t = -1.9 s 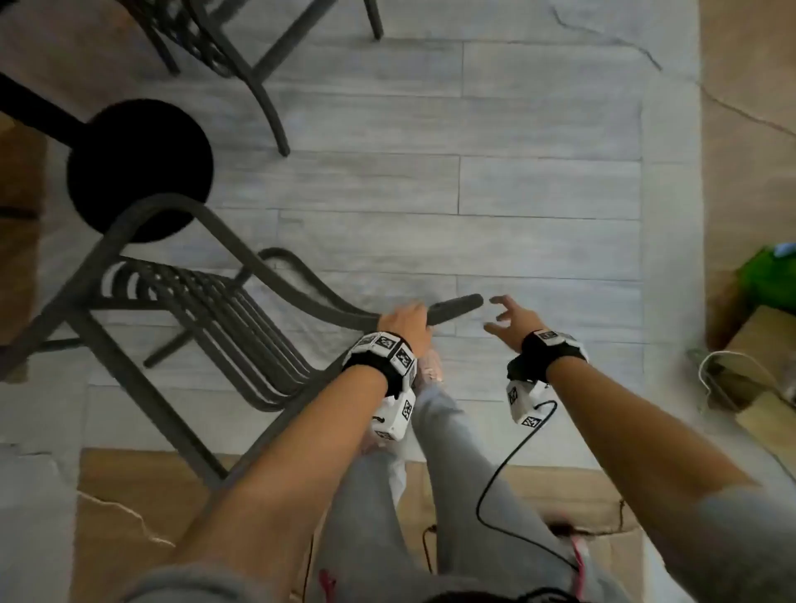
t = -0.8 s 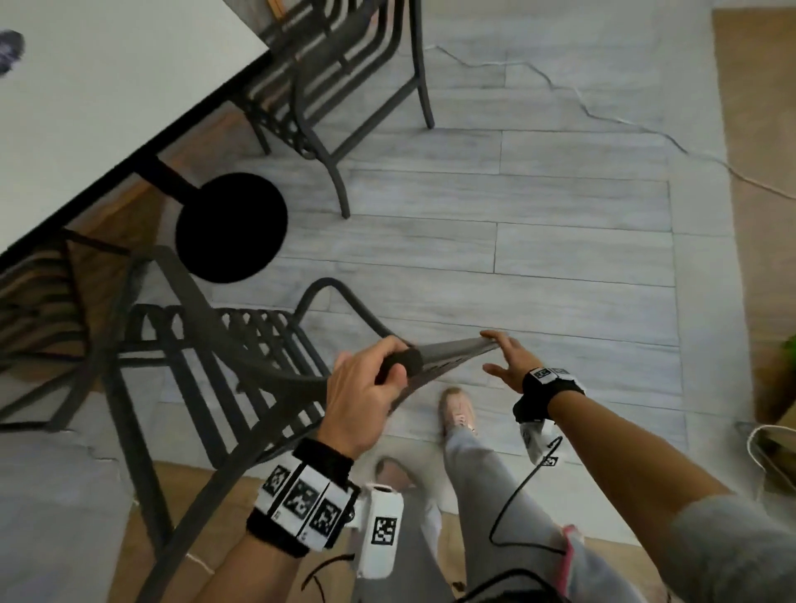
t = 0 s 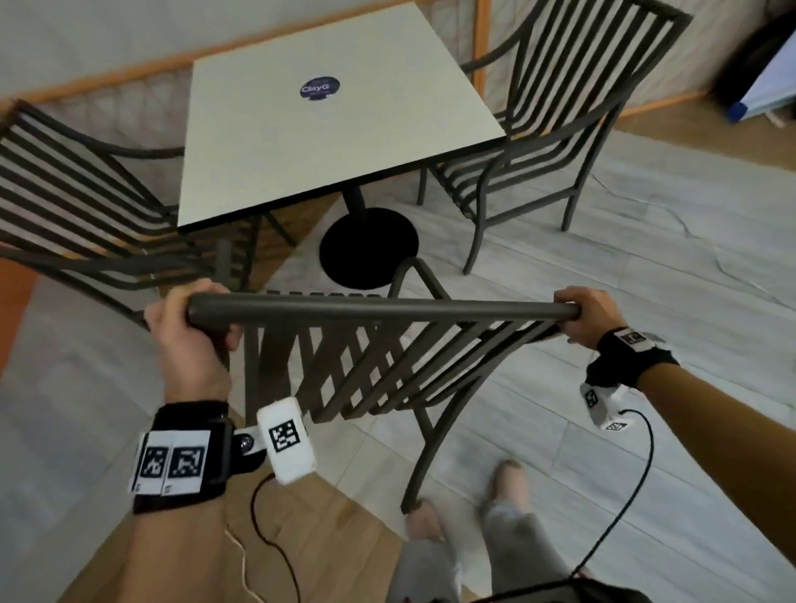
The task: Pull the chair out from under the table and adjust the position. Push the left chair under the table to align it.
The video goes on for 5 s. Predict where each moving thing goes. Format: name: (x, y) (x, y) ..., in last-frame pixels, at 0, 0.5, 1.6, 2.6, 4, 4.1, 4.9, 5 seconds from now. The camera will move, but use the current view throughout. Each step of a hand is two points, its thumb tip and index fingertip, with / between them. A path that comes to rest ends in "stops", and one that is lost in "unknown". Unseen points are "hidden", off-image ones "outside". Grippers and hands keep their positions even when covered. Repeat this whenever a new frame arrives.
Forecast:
dark slatted metal armchair: (342, 361) (369, 353) (377, 372) (365, 270) (371, 295) stops
dark slatted metal armchair: (143, 242) (143, 242) (143, 242) (143, 242) (143, 242) (143, 242) (155, 228) (155, 228)
left hand: (199, 284)/(205, 285) (169, 392)/(183, 408) (269, 490)/(270, 476) (288, 301)/(278, 309) (73, 287)/(83, 289) (77, 279)/(87, 274) (142, 253)/(154, 240) (143, 257)/(156, 243)
right hand: (567, 326)/(555, 317) (549, 331)/(543, 332) (440, 422)/(446, 415) (424, 264)/(428, 259) (100, 267)/(100, 264) (123, 267)/(113, 253) (200, 241)/(197, 235) (201, 243)/(198, 236)

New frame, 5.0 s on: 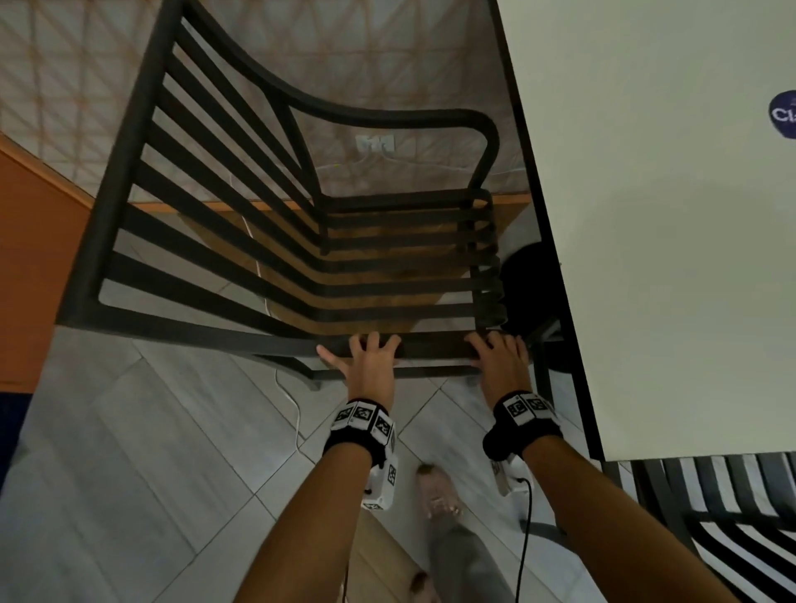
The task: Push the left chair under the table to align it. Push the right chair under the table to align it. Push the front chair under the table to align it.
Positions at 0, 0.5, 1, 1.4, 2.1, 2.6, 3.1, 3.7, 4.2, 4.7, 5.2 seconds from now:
dark slatted metal armchair: (728, 510) (728, 510) (728, 510) (728, 510) (728, 510) (728, 510) (728, 510) (728, 510) (728, 510) (728, 510) (732, 485)
dark slatted metal armchair: (338, 261) (349, 271) (366, 297) stops
left hand: (377, 373)/(396, 343) (400, 381)/(415, 352) (509, 535)/(526, 474) outside outside outside outside outside outside outside outside
right hand: (476, 362)/(468, 343) (498, 370)/(488, 349) outside/(541, 581) outside outside outside outside outside outside outside outside

